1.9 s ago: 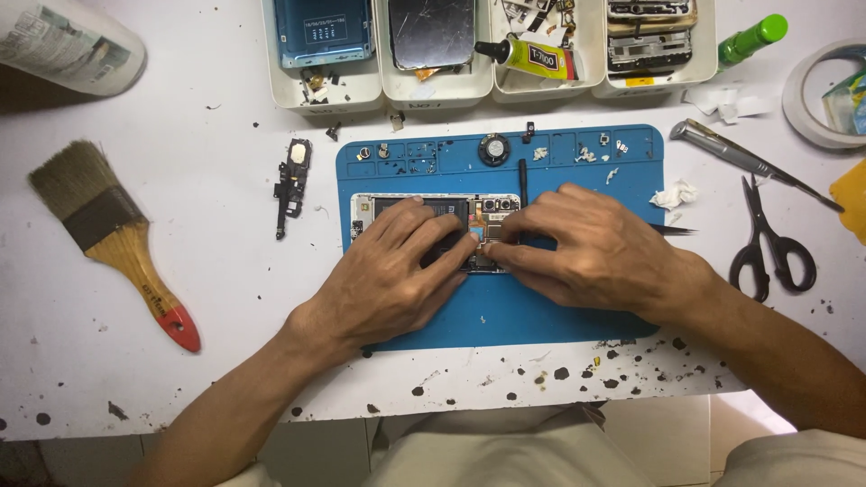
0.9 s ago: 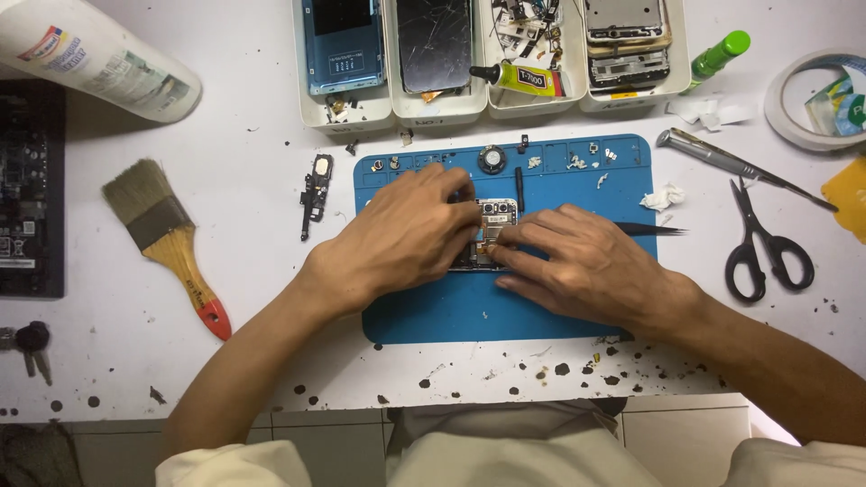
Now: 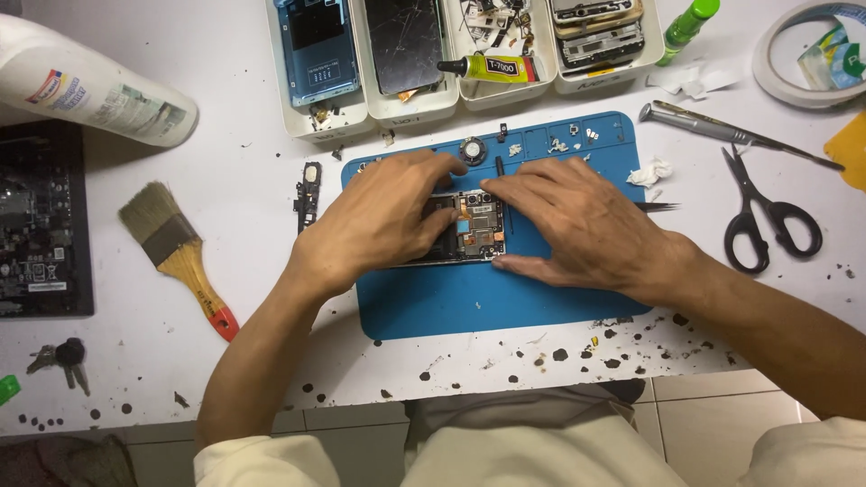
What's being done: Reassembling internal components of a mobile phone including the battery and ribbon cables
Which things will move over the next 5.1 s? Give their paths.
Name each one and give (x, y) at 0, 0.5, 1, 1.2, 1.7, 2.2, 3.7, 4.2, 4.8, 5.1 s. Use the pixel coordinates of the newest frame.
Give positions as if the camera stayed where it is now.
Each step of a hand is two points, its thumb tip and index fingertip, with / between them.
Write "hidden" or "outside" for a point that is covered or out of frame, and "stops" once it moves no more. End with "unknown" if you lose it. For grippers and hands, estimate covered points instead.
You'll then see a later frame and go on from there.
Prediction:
opened smartphone with exposed battery: (430, 230) (430, 231) (428, 229) (432, 221) (438, 248) (446, 253) (450, 261) stops
black tweezers: (643, 207) (643, 207) (643, 207) (643, 207) (643, 207) (643, 207) (592, 203) (619, 171) (663, 45) (661, 46)
left hand: (454, 211)/(461, 172) (464, 226)/(471, 165) (459, 224)/(466, 195) (451, 209)/(448, 176) (423, 223)/(424, 172) (425, 219)/(423, 180) (324, 171)/(322, 198) (338, 176)/(333, 208) (347, 186)/(338, 211) (348, 186)/(341, 215)
right hand: (494, 261)/(486, 183) (498, 266)/(484, 176) (497, 282)/(481, 160) (502, 241)/(492, 144) (486, 286)/(466, 198) (488, 271)/(470, 226) (599, 215)/(587, 196) (625, 191)/(613, 169) (639, 70)/(658, 40) (638, 67)/(656, 37)

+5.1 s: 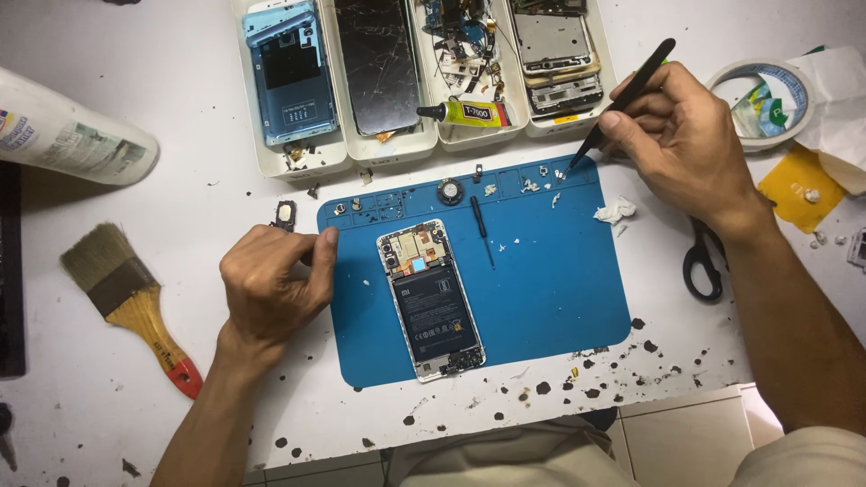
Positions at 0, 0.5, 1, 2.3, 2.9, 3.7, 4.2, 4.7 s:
black tweezers: (622, 104) (618, 107) (619, 107) (551, 222) (552, 261) hidden hidden hidden
tiny metallic phone component: (560, 174) (560, 174) (563, 175) hidden (403, 234) (423, 246) (434, 232) (436, 231)
left hand: (330, 232)/(321, 260) (334, 231)/(324, 258) (337, 234)/(328, 259) (427, 253)/(441, 239) (389, 243)/(394, 232) (407, 256)/(409, 220) (404, 249)/(415, 234) (422, 261)/(428, 234)
right hand: (604, 122)/(618, 97) (599, 123)/(616, 96) (601, 123)/(616, 97) (545, 243)/(520, 218) (560, 285)/(561, 256) (432, 261)/(406, 252) (443, 239)/(427, 225) (444, 234)/(429, 220)

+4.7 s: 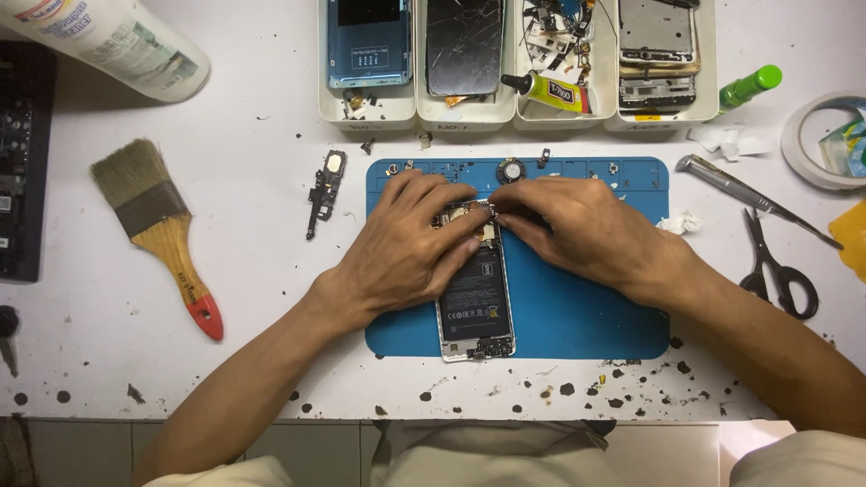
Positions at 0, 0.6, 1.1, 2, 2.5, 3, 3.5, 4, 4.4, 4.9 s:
right hand: (504, 216)/(492, 199) (519, 224)/(505, 220) (515, 227)/(504, 223) (526, 224)/(499, 207) (501, 226)/(491, 207) (498, 220)/(500, 211) (517, 193)/(495, 169) (497, 222)/(493, 206) (488, 226)/(483, 208) (495, 223)/(490, 214)

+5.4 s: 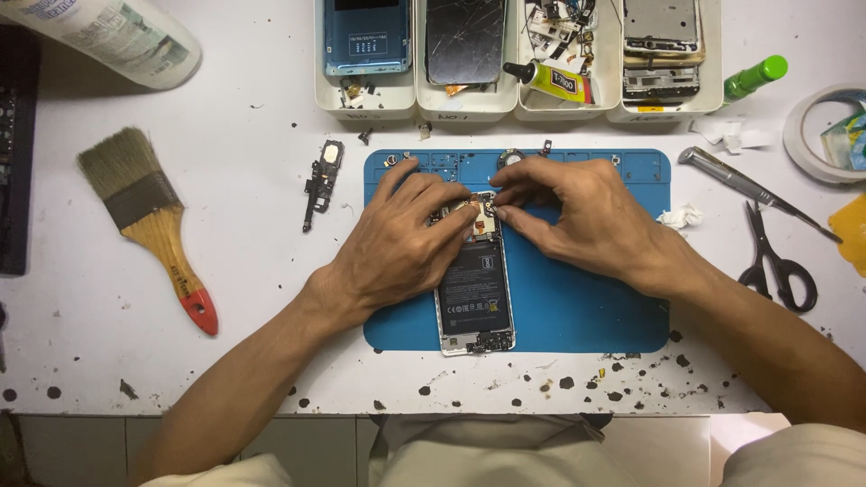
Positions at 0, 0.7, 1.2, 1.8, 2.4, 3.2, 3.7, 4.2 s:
left hand: (472, 222)/(476, 209) (472, 222)/(481, 206) (430, 199)/(434, 190) (448, 288)/(464, 269) (471, 261)/(495, 232) (463, 252)/(493, 249) stops
right hand: (501, 213)/(495, 182) (516, 196)/(500, 184) (533, 211)/(516, 175) (532, 265)/(517, 243) (532, 246)/(516, 233) (499, 233)/(505, 223) (497, 230)/(505, 229) (506, 235)/(505, 220)

